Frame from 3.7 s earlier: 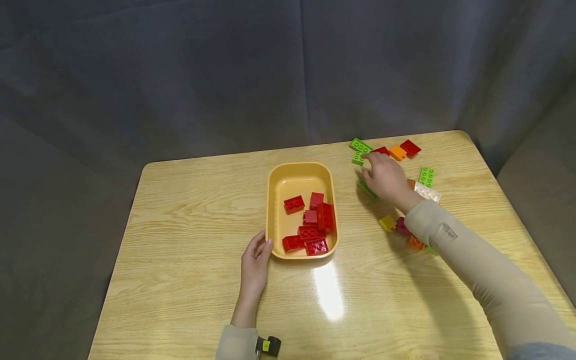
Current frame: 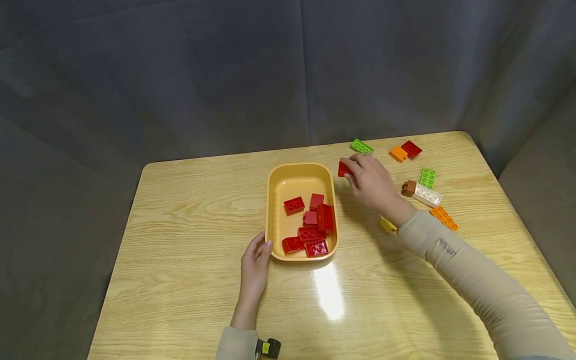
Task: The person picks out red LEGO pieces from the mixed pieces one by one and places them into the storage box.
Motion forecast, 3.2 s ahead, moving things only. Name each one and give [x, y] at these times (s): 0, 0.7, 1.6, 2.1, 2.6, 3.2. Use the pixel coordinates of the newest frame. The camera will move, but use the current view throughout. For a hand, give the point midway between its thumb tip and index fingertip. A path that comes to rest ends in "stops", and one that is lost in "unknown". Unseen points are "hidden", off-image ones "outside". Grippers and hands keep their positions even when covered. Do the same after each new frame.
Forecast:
small red LEGO brick: [346, 169] [328, 186] [313, 200] [303, 194] [304, 184] [304, 184]
right hand: [341, 168] [324, 185] [312, 200] [312, 199] [317, 195] [335, 181]

